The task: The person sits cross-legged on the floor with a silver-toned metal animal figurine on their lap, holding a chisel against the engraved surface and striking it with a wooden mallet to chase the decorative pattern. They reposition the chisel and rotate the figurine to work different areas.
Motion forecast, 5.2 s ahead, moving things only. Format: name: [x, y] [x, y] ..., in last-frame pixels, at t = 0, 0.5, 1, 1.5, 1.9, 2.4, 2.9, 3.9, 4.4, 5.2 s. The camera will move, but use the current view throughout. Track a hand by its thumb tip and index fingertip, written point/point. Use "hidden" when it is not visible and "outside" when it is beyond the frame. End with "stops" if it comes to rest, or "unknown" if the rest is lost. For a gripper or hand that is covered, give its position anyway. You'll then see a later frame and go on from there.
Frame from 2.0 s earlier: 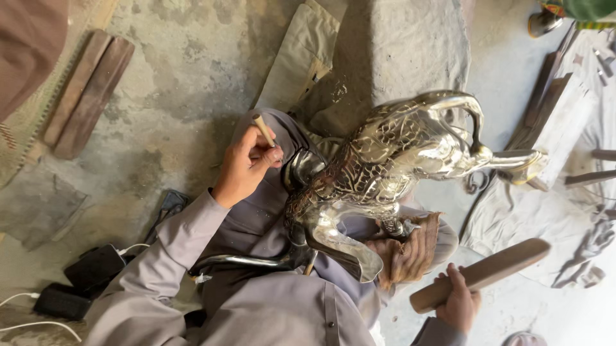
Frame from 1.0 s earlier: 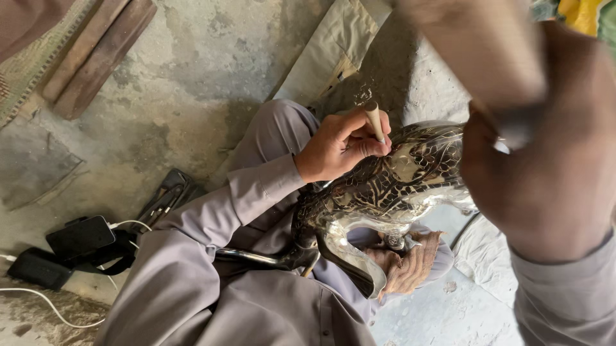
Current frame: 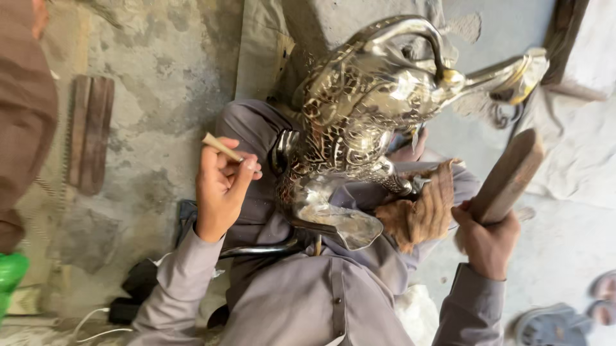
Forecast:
wooden mallet stick: [499, 190] [482, 199] [496, 192] [529, 134] [573, 134] [534, 120] [545, 133] [557, 132] [496, 168] [454, 185]
small metal chisel: [227, 151] [366, 156] [429, 134] [422, 125] [428, 126] [423, 124] [421, 130] [420, 129] [414, 126] [399, 147]
left hand: [251, 160]/[237, 142] [381, 168]/[368, 143] [437, 143]/[437, 115] [424, 142]/[428, 116] [431, 141]/[438, 113] [427, 140]/[431, 114] [426, 140]/[429, 116] [423, 143]/[430, 115] [415, 137]/[416, 113] [409, 156]/[415, 125]
right hand: [459, 204]/[473, 200] [454, 221]/[462, 216] [472, 214]/[482, 208] [555, 170]/[569, 140] [538, 153]/[573, 121] [544, 146]/[568, 112] [562, 142]/[579, 117] [549, 157]/[567, 133] [510, 171]/[516, 154] [450, 203]/[467, 189]

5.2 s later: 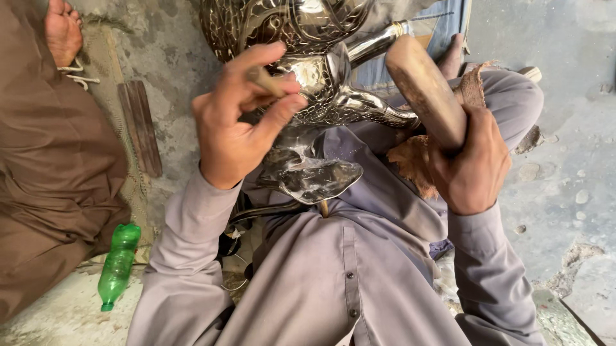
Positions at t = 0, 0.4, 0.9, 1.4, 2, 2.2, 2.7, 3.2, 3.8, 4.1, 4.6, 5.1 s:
wooden mallet stick: [441, 111] [477, 108] [527, 68] [539, 72] [491, 89] [510, 97] [517, 99] [486, 104] [472, 117] [473, 127] [485, 130] [479, 81]
small metal chisel: [269, 84] [340, 93] [336, 96] [332, 95] hidden hidden hidden [327, 97] hidden hidden hidden [337, 84]
left hand: [298, 91]/[275, 50] [350, 104]/[344, 76] [349, 99]/[340, 77] [340, 103]/[335, 74] [337, 106]/[335, 75] [339, 104]/[339, 76] [337, 104]/[336, 74] [330, 106]/[331, 77] [321, 104]/[328, 73] [317, 108]/[321, 72] [325, 100]/[319, 75] [344, 99]/[344, 67]
right hand: [438, 136]/[459, 113] [479, 124]/[498, 107] [484, 106]/[519, 81] [492, 92]/[506, 80] [487, 85]/[500, 70] [502, 99]/[516, 59] [505, 99]/[518, 63] [507, 103]/[513, 75] [468, 121]/[506, 83] [457, 105]/[506, 73] [462, 122]/[495, 89] [497, 130]/[533, 51]

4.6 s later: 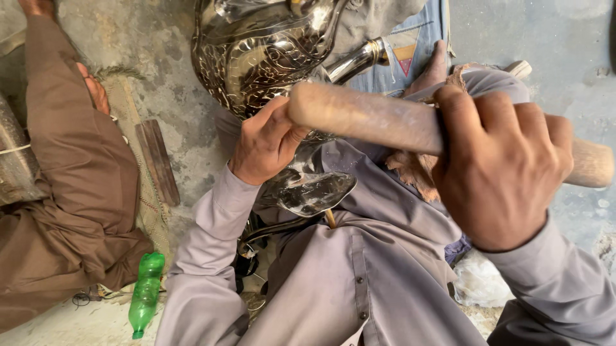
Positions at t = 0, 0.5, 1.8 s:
wooden mallet stick: [448, 133] [434, 90] [503, 45]
left hand: [307, 121]/[298, 101] [321, 119]/[316, 92] [315, 115]/[312, 84]
right hand: [427, 128]/[447, 96] [462, 131]/[471, 61] [443, 99]/[463, 50]

